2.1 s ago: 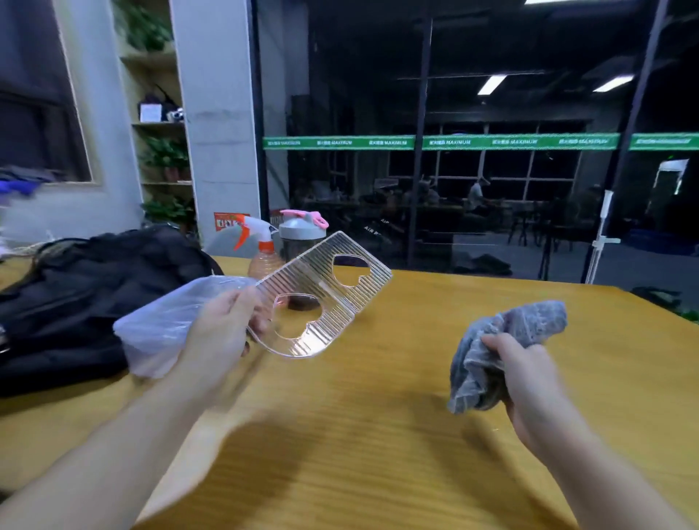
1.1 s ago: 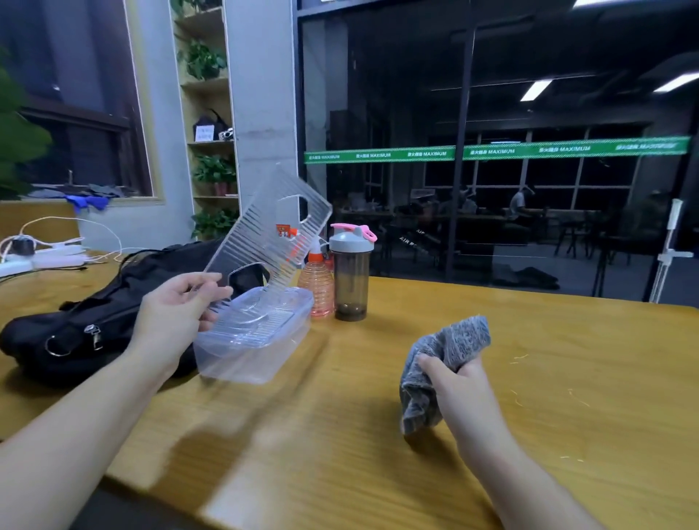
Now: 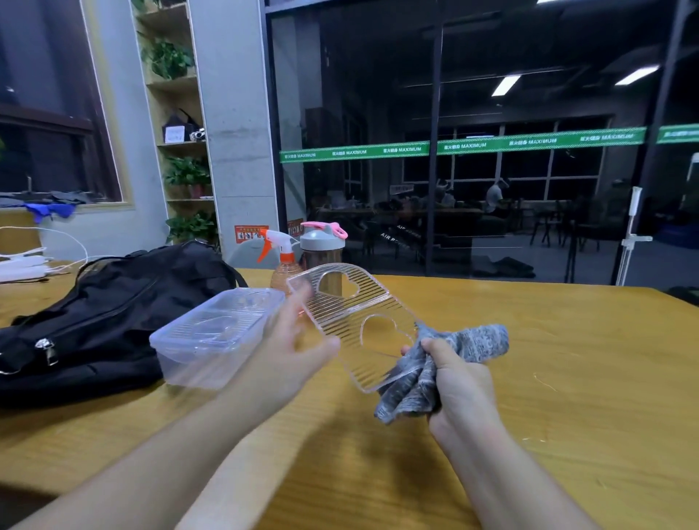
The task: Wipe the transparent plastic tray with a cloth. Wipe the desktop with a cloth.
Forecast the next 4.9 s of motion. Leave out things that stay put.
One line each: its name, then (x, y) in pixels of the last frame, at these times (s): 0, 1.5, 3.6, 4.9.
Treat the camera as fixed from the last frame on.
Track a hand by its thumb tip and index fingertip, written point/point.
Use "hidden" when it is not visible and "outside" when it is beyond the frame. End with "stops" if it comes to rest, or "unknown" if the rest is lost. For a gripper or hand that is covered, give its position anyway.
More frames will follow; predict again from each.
transparent ribbed plastic tray: (355, 323) (231, 309) hidden hidden
grey cloth: (431, 366) (411, 371) (622, 356) outside
left hand: (344, 329)/(319, 279) (219, 337)/(226, 328) (577, 396)/(573, 355) (612, 459)/(596, 386)
right hand: (417, 340)/(415, 337) (390, 337)/(395, 337) (637, 330)/(662, 329) outside

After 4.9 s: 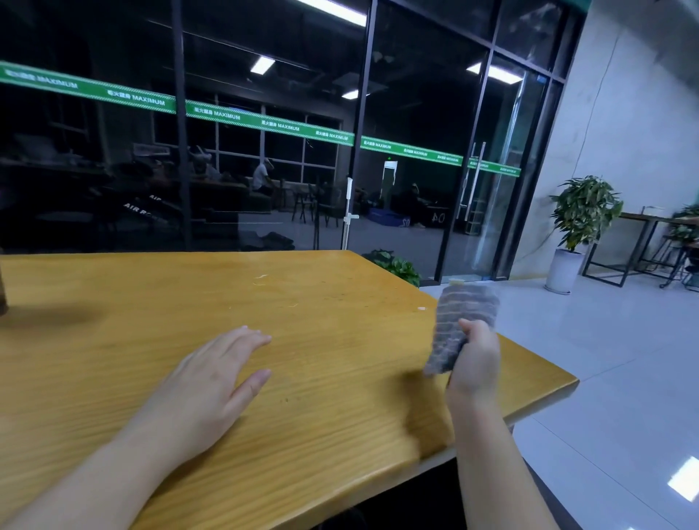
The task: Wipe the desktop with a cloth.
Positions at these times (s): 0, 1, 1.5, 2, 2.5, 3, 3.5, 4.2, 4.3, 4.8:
grey cloth: (459, 322) (358, 343) (235, 369) (324, 362) (324, 340) (277, 328) (192, 375) (315, 339) (306, 337) (197, 355)
left hand: (261, 381)/(277, 327) (121, 343)/(122, 335) (130, 347)/(129, 342) (148, 362)/(148, 353) (131, 361)/(136, 357) (114, 363)/(130, 350) (107, 342)/(97, 331) (86, 348)/(75, 329) (78, 351)/(70, 329) (77, 338)/(68, 322)
right hand: (462, 319)/(450, 317) (321, 337)/(332, 322) (200, 369)/(194, 350) (282, 373)/(276, 346) (292, 334)/(297, 319) (245, 327)/(253, 312) (151, 401)/(129, 375) (288, 343)/(292, 323) (276, 339)/(282, 320) (129, 372)/(140, 341)

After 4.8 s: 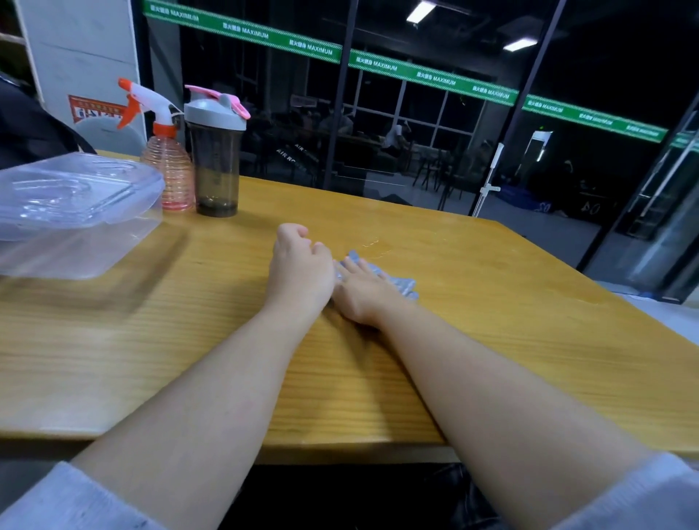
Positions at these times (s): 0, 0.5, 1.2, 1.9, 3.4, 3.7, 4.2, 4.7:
grey cloth: (375, 281) (448, 322) (437, 278) (366, 242) (315, 292) (322, 299) (415, 267) (372, 243)
left hand: (312, 238)/(303, 225) (346, 252)/(342, 241) (330, 250)/(333, 254) (315, 246)/(316, 255) (336, 231)/(330, 239) (326, 246)/(334, 239) (318, 254)/(319, 260) (315, 245)/(320, 255)
right hand: (327, 279)/(330, 257) (418, 334)/(404, 301) (403, 264)/(421, 258) (351, 222)/(361, 245) (295, 270)/(277, 264) (293, 307)/(284, 274) (390, 263)/(397, 247) (351, 237)/(361, 230)

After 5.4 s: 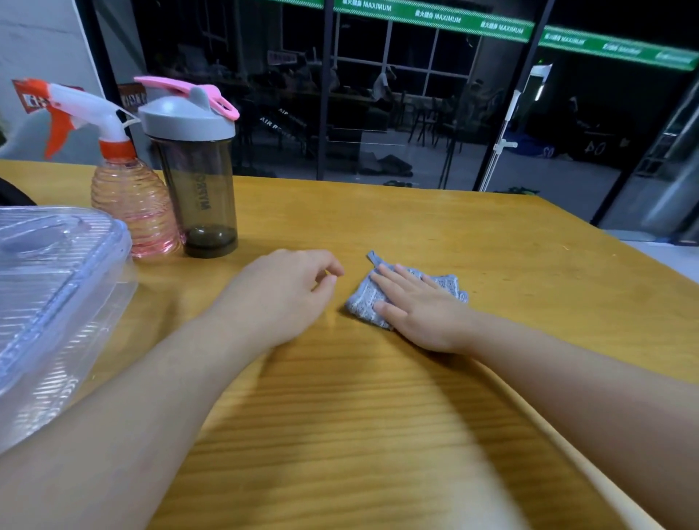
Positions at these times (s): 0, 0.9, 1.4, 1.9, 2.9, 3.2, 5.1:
grey cloth: (402, 294) (421, 386) (388, 288) (533, 401) (515, 289) (553, 353) hidden
left hand: (335, 269)/(350, 266) (374, 298)/(379, 262) (353, 273)/(374, 242) (433, 369)/(467, 332) (448, 402)/(480, 399) (428, 383)/(437, 391) unknown
right hand: (375, 300)/(369, 270) (397, 407)/(363, 353) (341, 298)/(336, 267) (507, 419)/(471, 358) (483, 287)/(484, 266) (522, 369)/(500, 318) unknown

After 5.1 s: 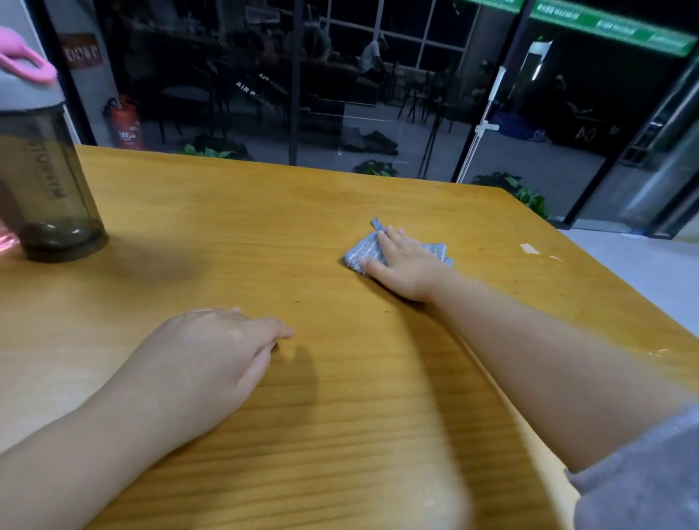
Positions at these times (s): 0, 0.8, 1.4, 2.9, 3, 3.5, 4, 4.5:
grey cloth: hidden (430, 267) (375, 233) (314, 236) (277, 245) (376, 297) (367, 244) (347, 366)

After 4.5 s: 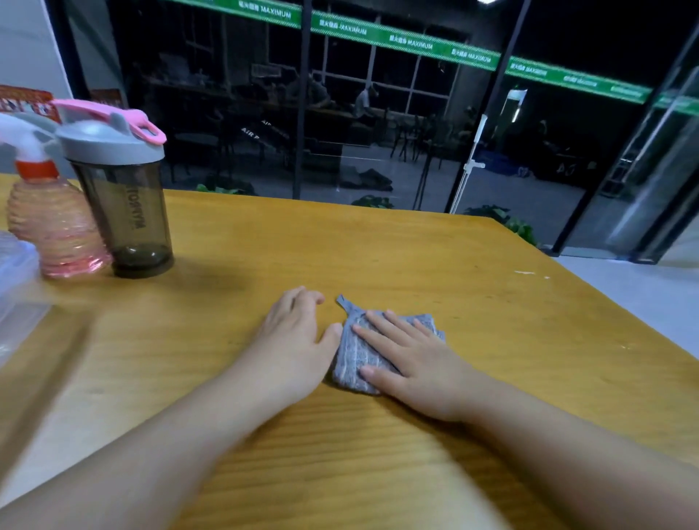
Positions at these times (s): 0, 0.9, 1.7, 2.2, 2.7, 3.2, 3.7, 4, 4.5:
grey cloth: (382, 350) (603, 411) outside (668, 367) (625, 340) (579, 317) (545, 308) (531, 309) (602, 376)
left hand: (336, 312)/(322, 281) (450, 431)/(444, 376) (538, 430)/(494, 384) (560, 412)/(513, 370) (519, 398)/(486, 388) (476, 392)/(471, 392) (490, 407)/(482, 399) (488, 393)/(467, 406) (505, 376)/(505, 352)
right hand: (362, 368)/(350, 320) (570, 412)/(564, 366) (681, 396)/outside (637, 359)/(664, 338) (608, 336)/(605, 316) (572, 313)/(567, 292) (537, 307)/(532, 285) (511, 309)/(516, 286) (586, 386)/(571, 342)

